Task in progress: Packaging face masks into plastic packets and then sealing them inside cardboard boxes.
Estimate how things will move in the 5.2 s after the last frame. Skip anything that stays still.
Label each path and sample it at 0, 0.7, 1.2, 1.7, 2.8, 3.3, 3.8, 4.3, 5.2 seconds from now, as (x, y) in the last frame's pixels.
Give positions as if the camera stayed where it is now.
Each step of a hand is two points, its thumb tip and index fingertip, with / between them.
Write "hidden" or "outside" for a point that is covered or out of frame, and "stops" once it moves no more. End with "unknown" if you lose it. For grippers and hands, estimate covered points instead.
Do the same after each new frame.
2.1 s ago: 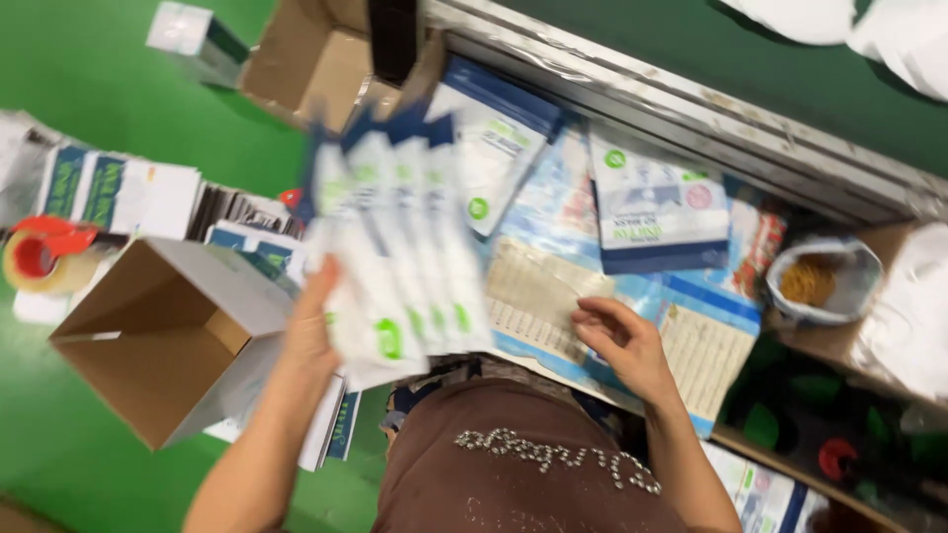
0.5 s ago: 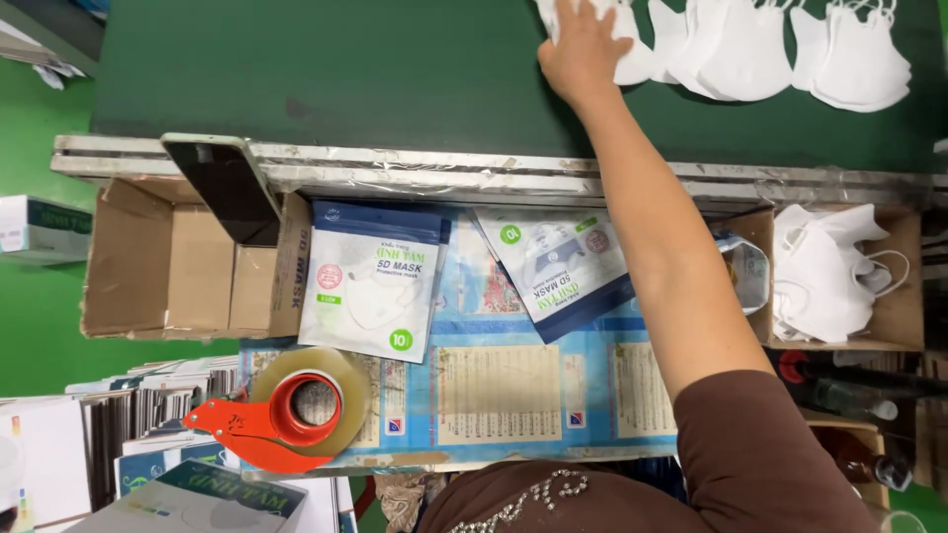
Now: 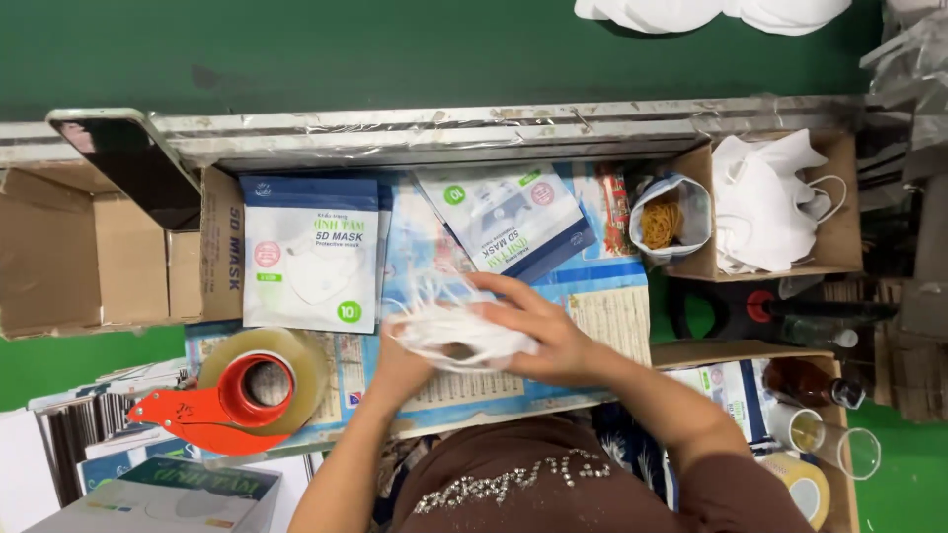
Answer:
stack of white masks: (456, 329) (515, 369) (567, 427) (634, 291) (602, 287) (568, 357) hidden hidden hidden
blue and white mask packet: (508, 219) (508, 219) (508, 219) (515, 223) (520, 251) (509, 332) (557, 375) (559, 387) (451, 302)
left hand: (450, 337)/(448, 314) (511, 402)/(516, 368) (557, 409)/(567, 382) (549, 285)/(544, 276) (556, 317)/(562, 302) (569, 371)/(552, 345) (576, 382)/(573, 347) (566, 382)/(552, 378) (428, 295)/(386, 266)
right hand: (497, 359)/(477, 303) (538, 382)/(535, 343) (549, 402)/(539, 351) (605, 307)/(603, 286) (577, 317)/(572, 299) (568, 360)/(562, 324) (575, 375)/(580, 348) (583, 383)/(580, 351) (600, 338)/(578, 342)

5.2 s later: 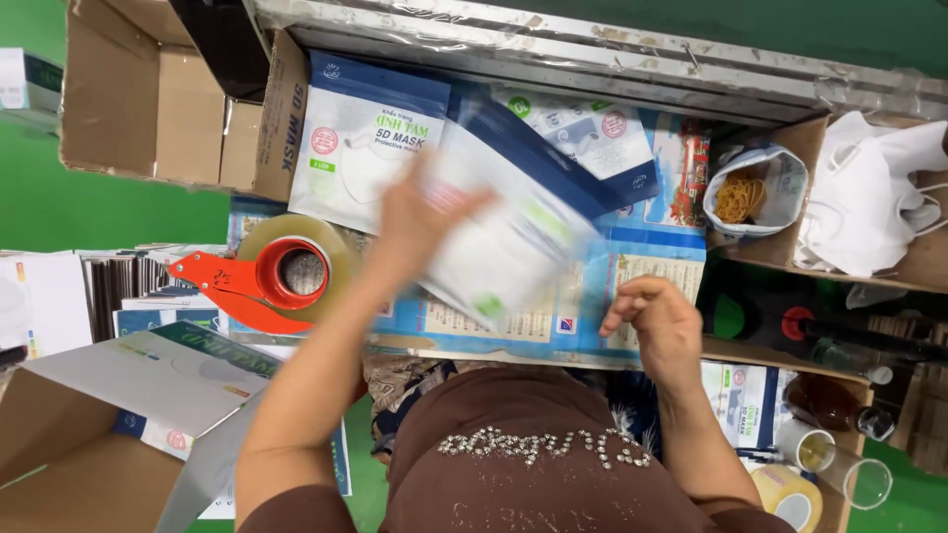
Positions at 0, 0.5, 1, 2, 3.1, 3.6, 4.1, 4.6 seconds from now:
stack of white masks: hidden outside outside (584, 279) (685, 254) (674, 248) (648, 236) (642, 307)
blue and white mask packet: (504, 222) (373, 136) stops
blue and white mask packet: (585, 145) (585, 145) (585, 145) (585, 145) (563, 155) (574, 143) (582, 152) (592, 236)
left hand: (491, 203)/(450, 163) (390, 136)/(375, 97) (476, 194)/(471, 166) (531, 317)/(566, 270) (585, 207)/(593, 195) (601, 189)/(592, 179) (610, 196)/(605, 197) (640, 312)/(624, 280)
right hand: (659, 293)/(632, 292) (582, 221)/(606, 162) outside (593, 324)/(594, 287) (646, 258)/(647, 238) (630, 254)/(629, 246) (617, 245)/(623, 225) (614, 295)/(631, 269)

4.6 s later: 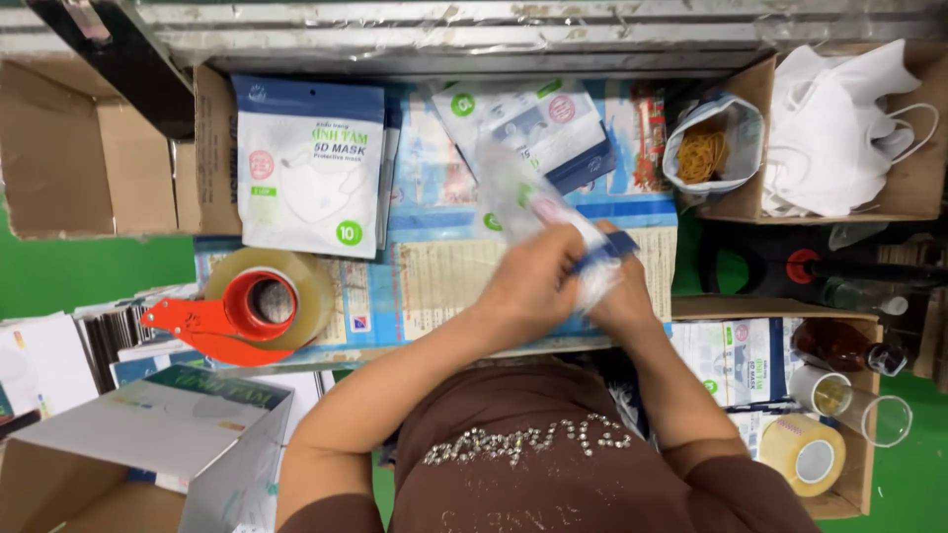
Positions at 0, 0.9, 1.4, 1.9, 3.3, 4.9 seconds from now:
blue and white mask packet: (545, 215) (548, 305) (540, 282) (305, 143) hidden hidden
bunch of filled mask packets: hidden hidden hidden (362, 191) (443, 225) hidden
left hand: (588, 281)/(567, 253) (563, 286)/(566, 273) (509, 241)/(504, 232) (285, 169)/(237, 132) (400, 257)/(410, 226) unknown
right hand: (573, 269)/(585, 240) (573, 293)/(584, 289) (580, 304)/(588, 307) (425, 158)/(416, 145) (545, 295)/(522, 227) (500, 196)/(505, 140)

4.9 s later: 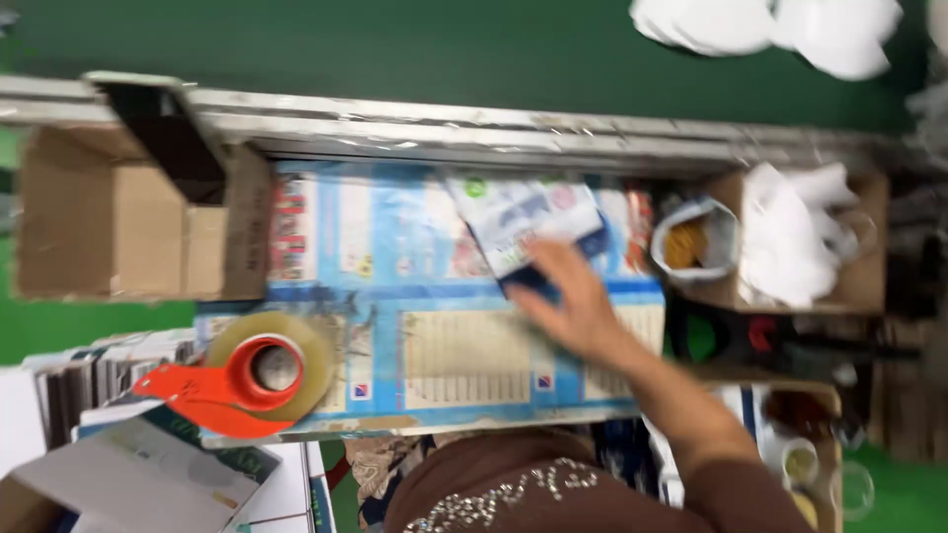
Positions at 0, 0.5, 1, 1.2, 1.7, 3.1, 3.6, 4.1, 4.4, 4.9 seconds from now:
stack of white masks: (704, 24) (602, 178) (517, 308) (522, 343) (534, 371) (645, 316) (640, 326) (606, 328) (629, 334) hidden
blue and white mask packet: (526, 225) (526, 225) (526, 225) (526, 225) (526, 225) (525, 243) (523, 258) (542, 259) (540, 289) (544, 382)

